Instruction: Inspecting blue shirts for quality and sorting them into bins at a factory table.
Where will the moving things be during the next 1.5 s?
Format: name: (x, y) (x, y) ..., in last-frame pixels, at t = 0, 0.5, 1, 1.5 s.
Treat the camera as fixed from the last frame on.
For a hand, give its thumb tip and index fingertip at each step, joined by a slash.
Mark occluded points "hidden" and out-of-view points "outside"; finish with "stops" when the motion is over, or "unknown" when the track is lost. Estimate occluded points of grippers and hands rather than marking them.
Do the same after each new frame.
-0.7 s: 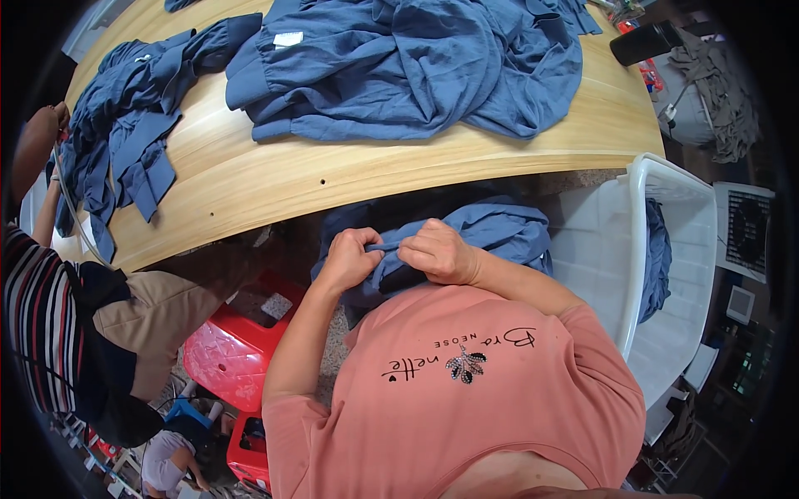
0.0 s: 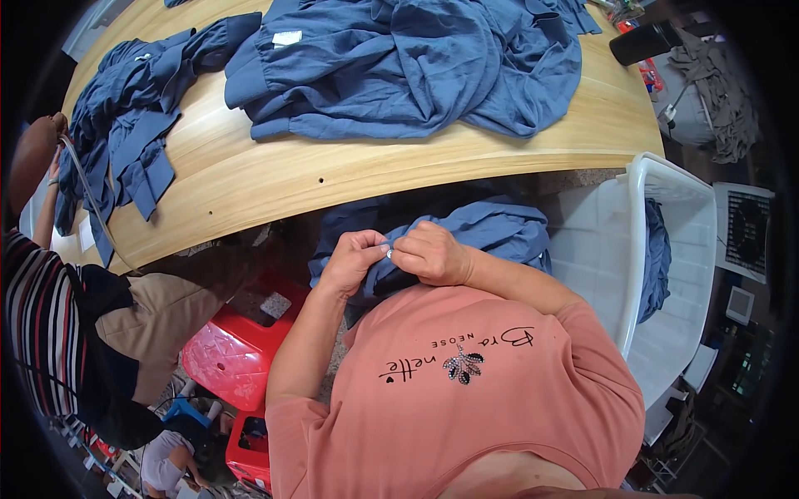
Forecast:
left hand: (390, 247)/(391, 247) (390, 250)/(390, 244) (385, 238)/(386, 237) (367, 243)/(361, 239)
right hand: (404, 263)/(397, 258) (398, 250)/(396, 244) (401, 242)/(406, 242) (401, 233)/(406, 226)

